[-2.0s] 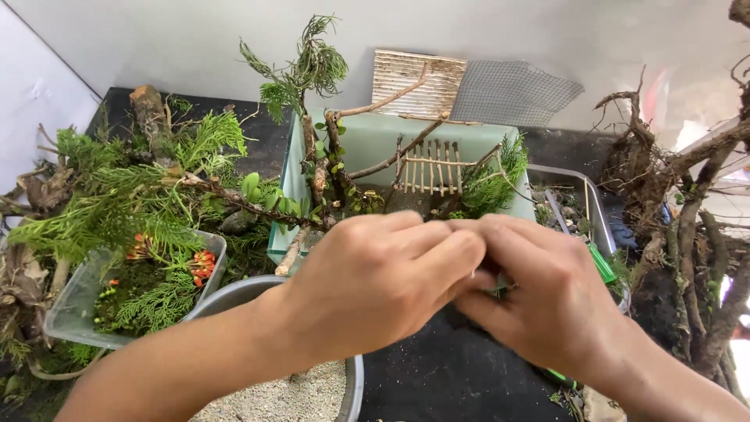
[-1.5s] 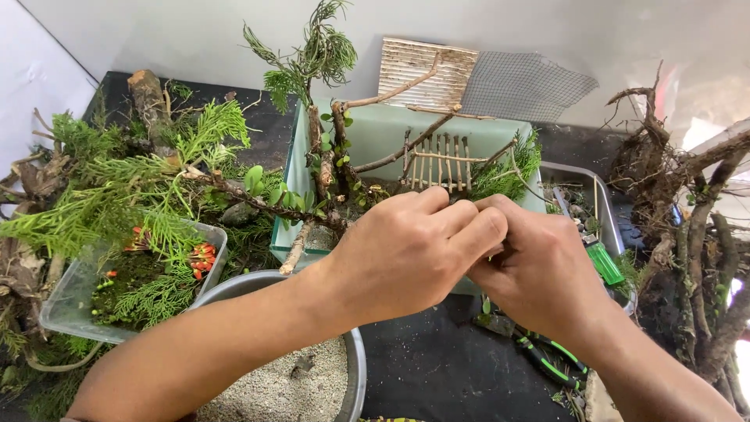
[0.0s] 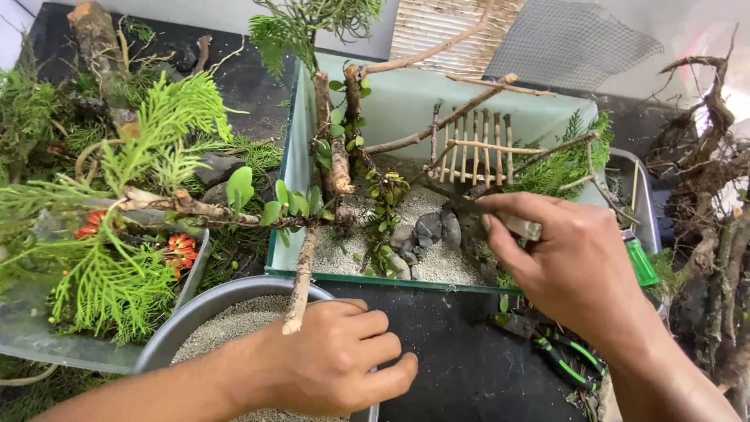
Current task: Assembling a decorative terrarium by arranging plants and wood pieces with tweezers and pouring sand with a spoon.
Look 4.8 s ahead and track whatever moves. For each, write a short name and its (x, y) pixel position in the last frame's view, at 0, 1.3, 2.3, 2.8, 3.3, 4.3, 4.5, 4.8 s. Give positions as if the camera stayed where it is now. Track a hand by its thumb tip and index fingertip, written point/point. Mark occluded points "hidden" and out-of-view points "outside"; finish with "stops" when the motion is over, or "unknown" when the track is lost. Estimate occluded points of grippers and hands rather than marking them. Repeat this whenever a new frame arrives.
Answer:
long metal tweezers: (478, 210) (474, 215) (471, 205) (481, 207) (497, 211) (487, 225) stops
left hand: (405, 362)/(400, 360) (395, 344)/(388, 347) (395, 349)/(386, 351) (398, 352)/(388, 351) (394, 349)/(385, 350) stops
right hand: (488, 225)/(481, 200) (474, 226)/(465, 208) (471, 218)/(465, 202) (474, 211)/(474, 197) (488, 217)/(484, 200) (497, 226)/(488, 213) stops

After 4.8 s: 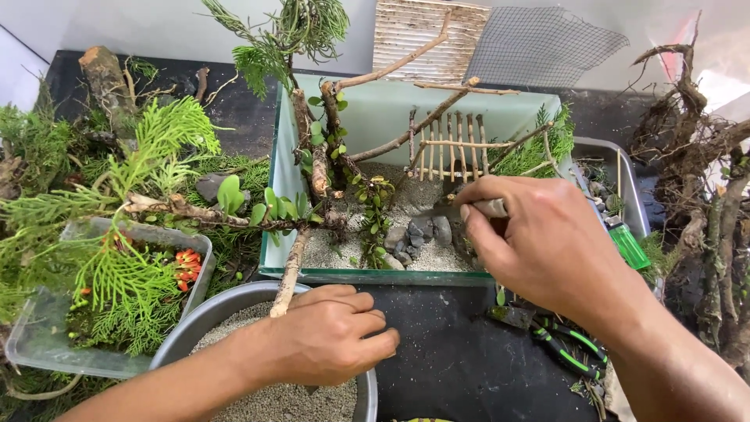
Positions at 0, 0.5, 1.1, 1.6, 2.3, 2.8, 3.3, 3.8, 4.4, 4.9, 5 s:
long metal tweezers: (462, 209) (463, 203) (454, 195) (453, 194) (456, 196) (454, 202) (448, 192) (451, 195) (470, 211) stops
right hand: (466, 213)/(457, 204) (453, 203)/(450, 193) (440, 198)/(453, 190) (439, 197)/(457, 190) (439, 199)/(453, 190) (438, 205)/(450, 198) (444, 203)/(449, 188) (456, 209)/(448, 190) (479, 211)/(473, 198) (481, 211)/(471, 202) (479, 213)/(467, 202)

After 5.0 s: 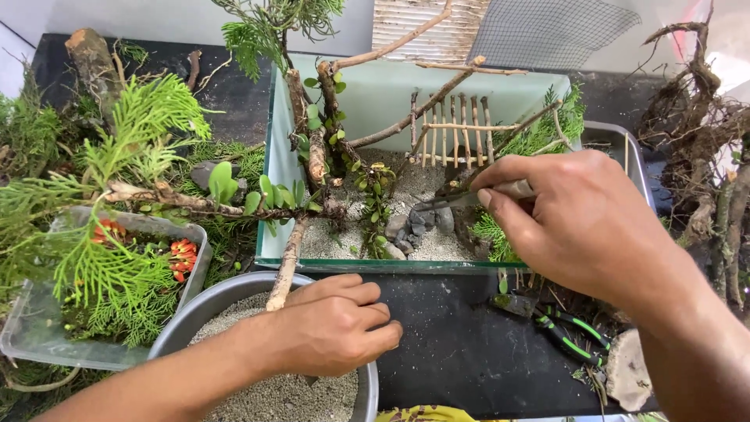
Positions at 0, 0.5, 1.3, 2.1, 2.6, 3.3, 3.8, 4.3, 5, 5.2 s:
long metal tweezers: (473, 197) (466, 197) (462, 190) (466, 189) (451, 187) (445, 183) (444, 180) (448, 175) (456, 174) (465, 180)
right hand: (484, 200)/(471, 189) (479, 204)/(457, 194) (468, 192)/(456, 178) (455, 197)/(460, 185) (440, 188)/(457, 180) (437, 188)/(447, 176) (447, 186)/(449, 172) (459, 183)/(453, 167) (470, 181)/(464, 165) (476, 189)/(471, 171)

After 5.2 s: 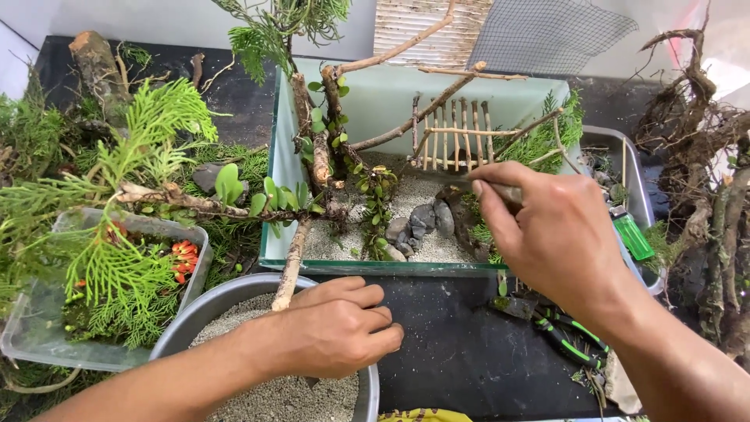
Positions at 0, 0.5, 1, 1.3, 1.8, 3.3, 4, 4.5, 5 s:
long metal tweezers: (466, 184) (469, 178) (473, 183) (476, 182) (527, 215) (467, 197) (455, 200) (450, 193) (465, 192)
right hand: (477, 192)/(472, 175) (478, 186)/(478, 171) (479, 187)/(482, 175) (483, 189)/(484, 176) (550, 205)/(538, 194) (478, 200)/(477, 183) (465, 205)/(465, 188) (460, 196)/(461, 177) (474, 193)/(475, 181)

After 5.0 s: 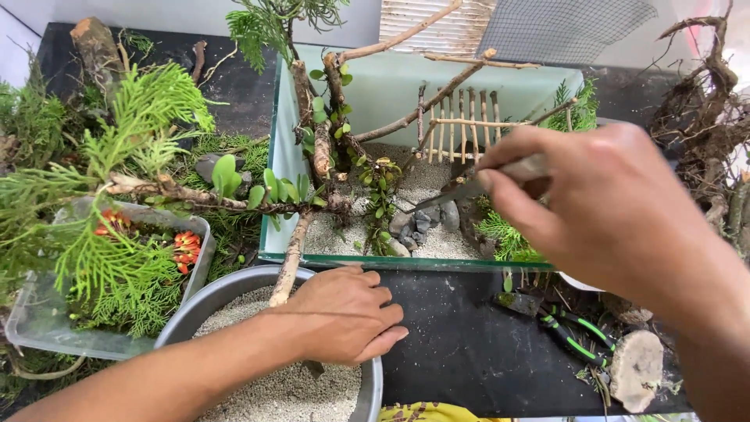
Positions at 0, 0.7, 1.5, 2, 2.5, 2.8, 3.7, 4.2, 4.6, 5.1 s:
long metal tweezers: (476, 185) (628, 255) (518, 333) (424, 383) (398, 333) (399, 332) (436, 363) (512, 345) (541, 349) (606, 343)
round grey bowl of sand: (266, 370) (266, 370) (266, 370) (266, 370) (266, 370) (266, 371) (224, 384) (340, 374) (387, 378) (455, 376)
left hand: (405, 336)/(374, 324) (405, 343)/(374, 328) (212, 374)/(231, 339) (183, 336)/(166, 333) (180, 362)/(157, 348) (181, 356)/(172, 316) (95, 375)/(97, 308) (237, 360)/(246, 313) (303, 354)/(309, 319) (381, 376)/(371, 332)
right hand: (486, 187)/(487, 174) outside/(733, 273) (749, 392)/(697, 369) (450, 409)/(460, 378) (387, 349)/(399, 325) (358, 372)/(359, 364) (364, 404)/(344, 358) (454, 379)/(445, 376) (487, 384)/(477, 382) (545, 376)/(573, 406)

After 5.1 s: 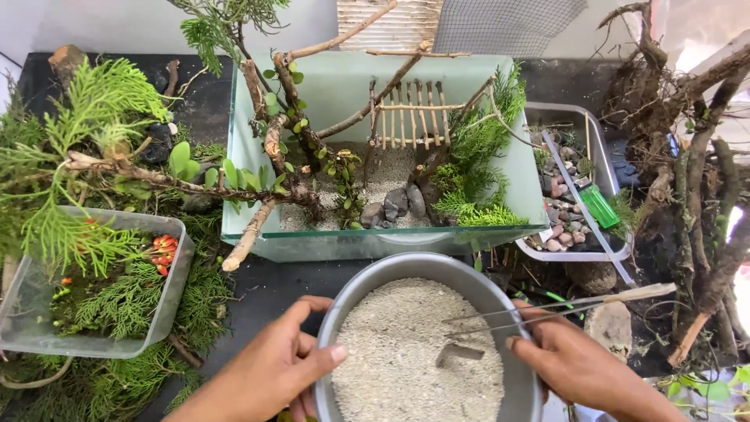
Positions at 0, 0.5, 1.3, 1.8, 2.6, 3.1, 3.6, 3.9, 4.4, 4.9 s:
long metal tweezers: (560, 308) (515, 297) outside (191, 93) outside outside outside outside outside outside
round grey bowl of sand: (427, 355) (378, 360) (42, 420) (52, 217) outside (155, 11) (160, 44) (184, 61) (193, 79) (163, 56)
left hand: (344, 351)/(339, 315) (308, 371)/(298, 359) outside unknown
right hand: (508, 345)/(534, 370) (466, 338)/(462, 324) outside/(143, 341) unknown

